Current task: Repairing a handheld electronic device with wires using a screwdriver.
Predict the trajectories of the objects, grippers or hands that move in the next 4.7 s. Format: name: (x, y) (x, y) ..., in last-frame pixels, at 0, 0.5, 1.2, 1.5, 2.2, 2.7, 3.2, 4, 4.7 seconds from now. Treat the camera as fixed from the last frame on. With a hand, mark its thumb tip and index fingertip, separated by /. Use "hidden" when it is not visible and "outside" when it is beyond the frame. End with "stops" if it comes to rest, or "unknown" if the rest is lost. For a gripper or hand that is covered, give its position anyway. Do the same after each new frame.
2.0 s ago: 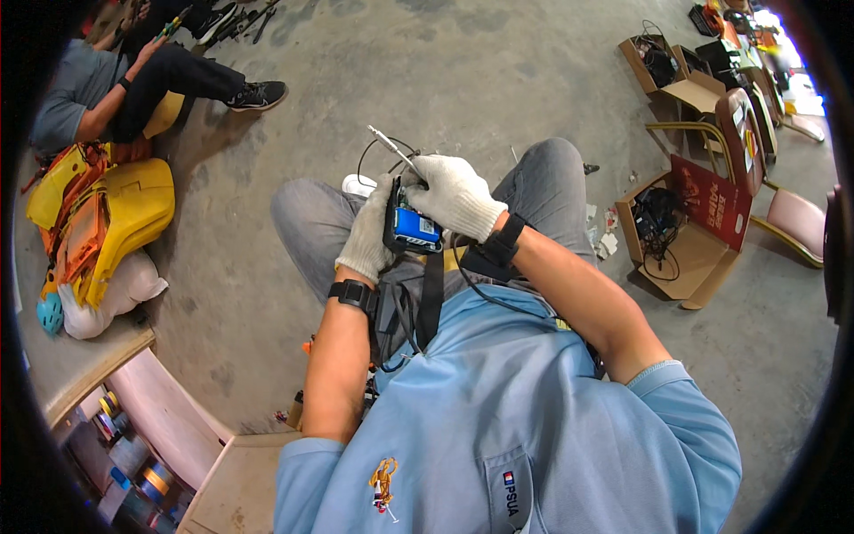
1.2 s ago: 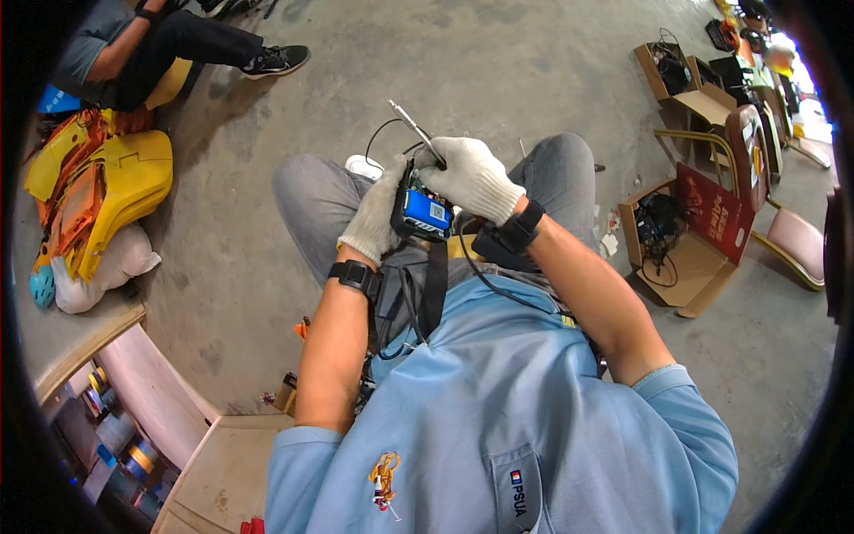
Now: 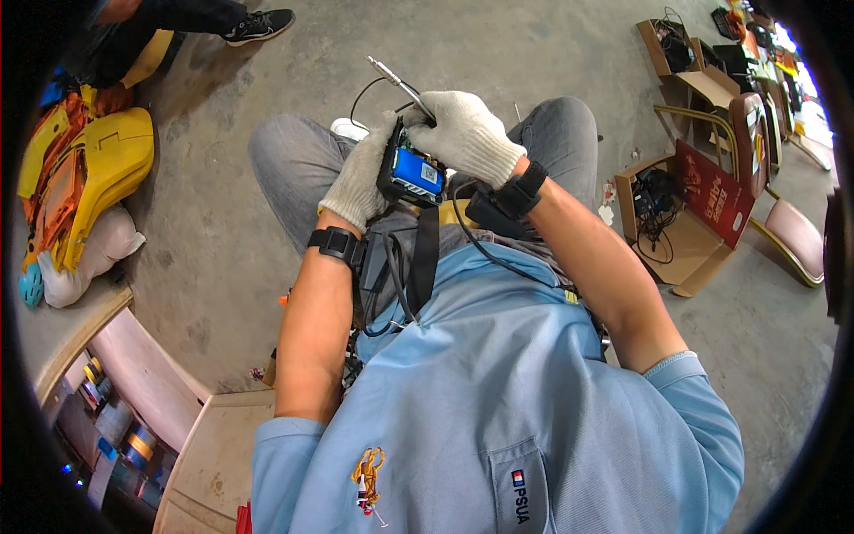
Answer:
screwdriver with red and black handle: (424, 111) (418, 114) (435, 112) (442, 108) (438, 110) (431, 113) (429, 116) (439, 105) (421, 114)

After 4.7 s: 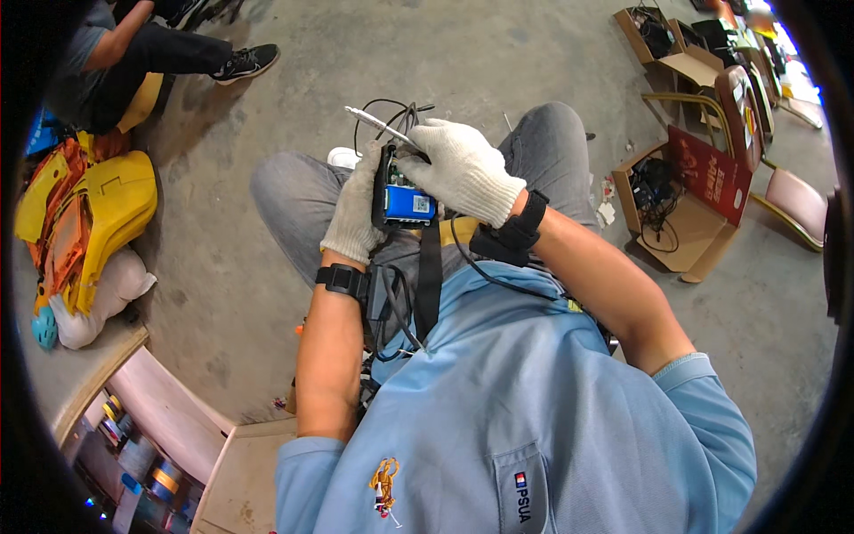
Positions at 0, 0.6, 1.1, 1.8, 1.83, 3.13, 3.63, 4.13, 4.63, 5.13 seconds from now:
screwdriver with red and black handle: (408, 142) (395, 148) (461, 137) (417, 162) (417, 162) (402, 171) (406, 175) (403, 173) (404, 174) (410, 160)
right hand: (405, 160)/(415, 154) (399, 161)/(405, 155) (444, 155)/(446, 148) (419, 180)/(416, 158) (419, 180)/(416, 159) (412, 181)/(402, 167) (414, 182)/(402, 170) (413, 182)/(403, 168) (413, 183)/(403, 169) (415, 180)/(412, 163)

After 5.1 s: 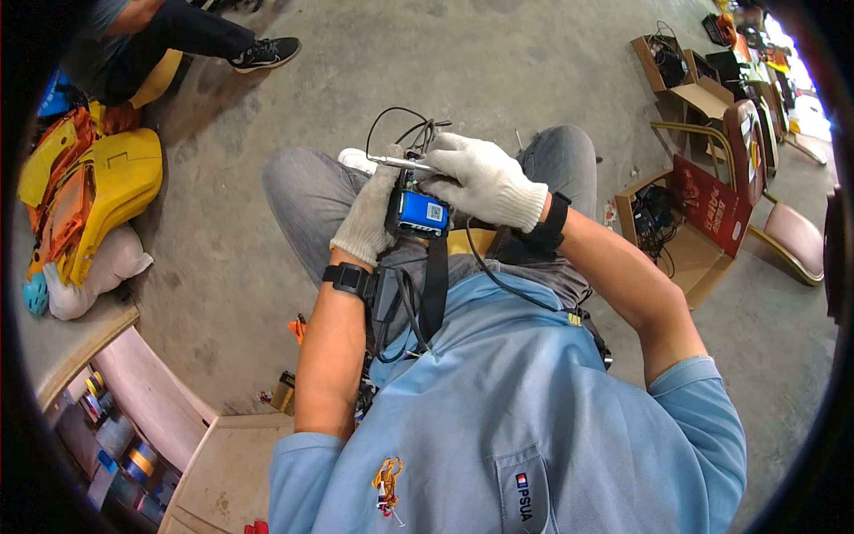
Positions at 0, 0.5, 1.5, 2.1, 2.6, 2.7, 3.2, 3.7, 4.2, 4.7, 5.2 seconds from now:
screwdriver with red and black handle: (427, 168) (429, 167) (419, 176) (413, 178) (416, 172) (419, 173) (421, 171) (435, 172) (457, 155) (429, 172) (444, 159)
left hand: (391, 150)/(426, 162) (392, 150)/(424, 164) (396, 149)/(428, 165) (399, 152)/(421, 169) (397, 148)/(423, 165) (398, 150)/(424, 167) (397, 151)/(422, 163) (390, 150)/(423, 165) (422, 173)/(438, 177) (392, 154)/(419, 161) (395, 150)/(428, 162)

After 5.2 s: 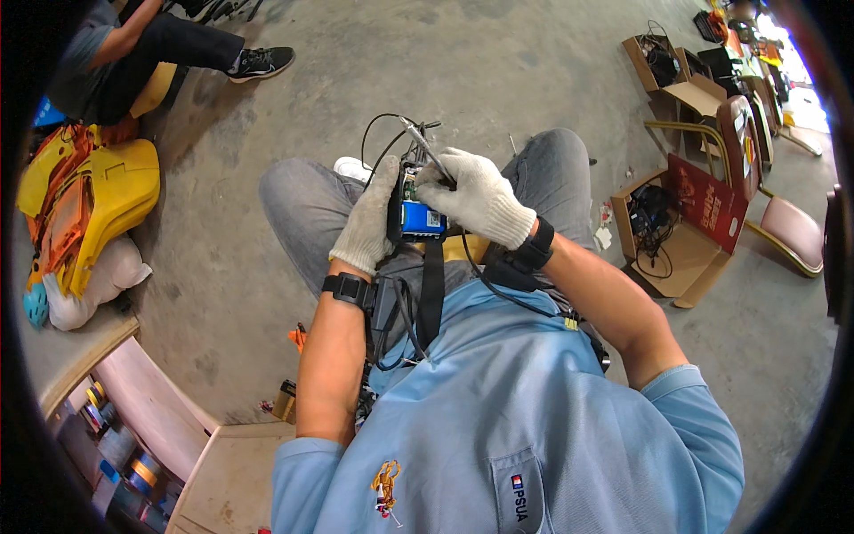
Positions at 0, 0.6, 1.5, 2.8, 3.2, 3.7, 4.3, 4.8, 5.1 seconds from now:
screwdriver with red and black handle: (439, 167) (427, 176) (413, 181) (426, 167) (430, 169) (432, 171) (430, 173) (429, 161) (430, 174)
left hand: (391, 160)/(423, 171) (390, 156)/(426, 173) (397, 164)/(421, 178) (414, 188)/(428, 182) (408, 190)/(422, 186) (405, 191)/(420, 185) (404, 196)/(418, 192) (397, 167)/(425, 166) (382, 157)/(418, 171)
right hand: (426, 190)/(430, 185) (420, 193)/(423, 182) (422, 199)/(421, 184) (419, 184)/(419, 177) (419, 189)/(418, 183) (421, 189)/(420, 183) (418, 196)/(412, 186) (426, 191)/(421, 180) (422, 194)/(425, 189)

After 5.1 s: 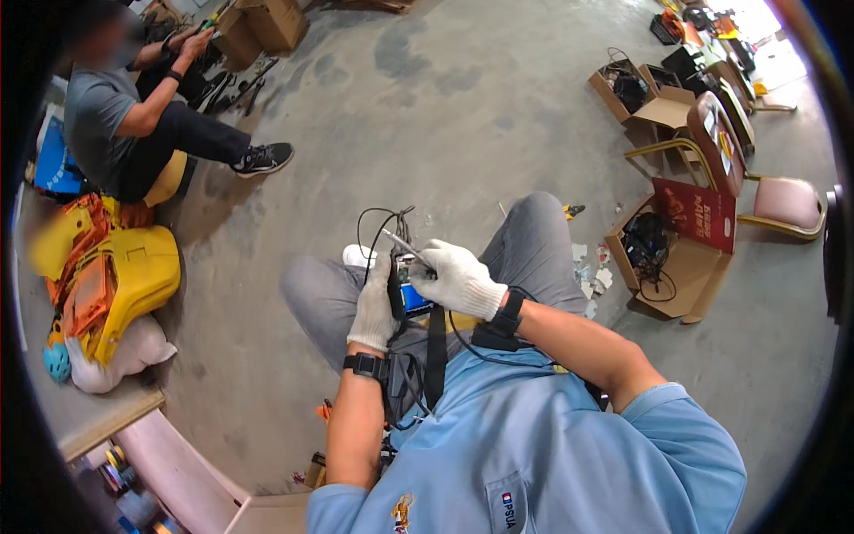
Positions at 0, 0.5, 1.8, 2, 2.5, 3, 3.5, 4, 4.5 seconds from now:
screwdriver with red and black handle: (422, 259) (414, 263) (403, 267) (404, 267) (400, 268) (426, 265) (418, 281) (410, 289) (459, 225)
right hand: (417, 278)/(420, 272) (414, 277)/(421, 271) (416, 283)/(415, 269) (414, 282)/(415, 271) (413, 282)/(413, 272) (424, 280)/(423, 268) (420, 292)/(410, 274) (418, 297)/(408, 284) (447, 243)/(441, 236)

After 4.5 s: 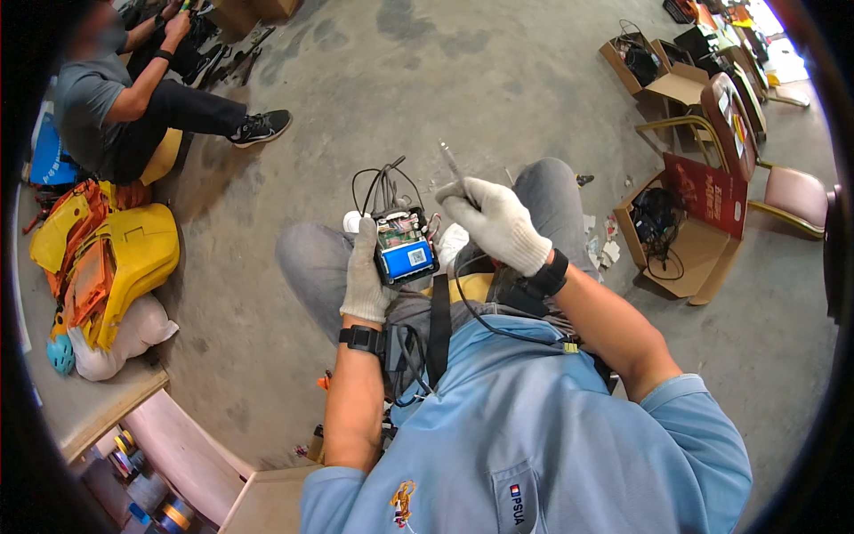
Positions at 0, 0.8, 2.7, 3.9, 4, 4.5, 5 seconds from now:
screwdriver with red and black handle: (464, 188) (446, 214) (438, 215) (461, 209) (464, 206) (457, 201) (456, 206)
left hand: (362, 216)/(405, 209) (379, 220)/(411, 218) (395, 224)/(419, 222) (384, 218)/(412, 222) stops
right hand: (451, 207)/(444, 200) (438, 227)/(447, 224) (429, 231)/(445, 233) (444, 228)/(451, 235) (441, 223)/(447, 228) (434, 219)/(437, 212) (433, 223)/(435, 214)

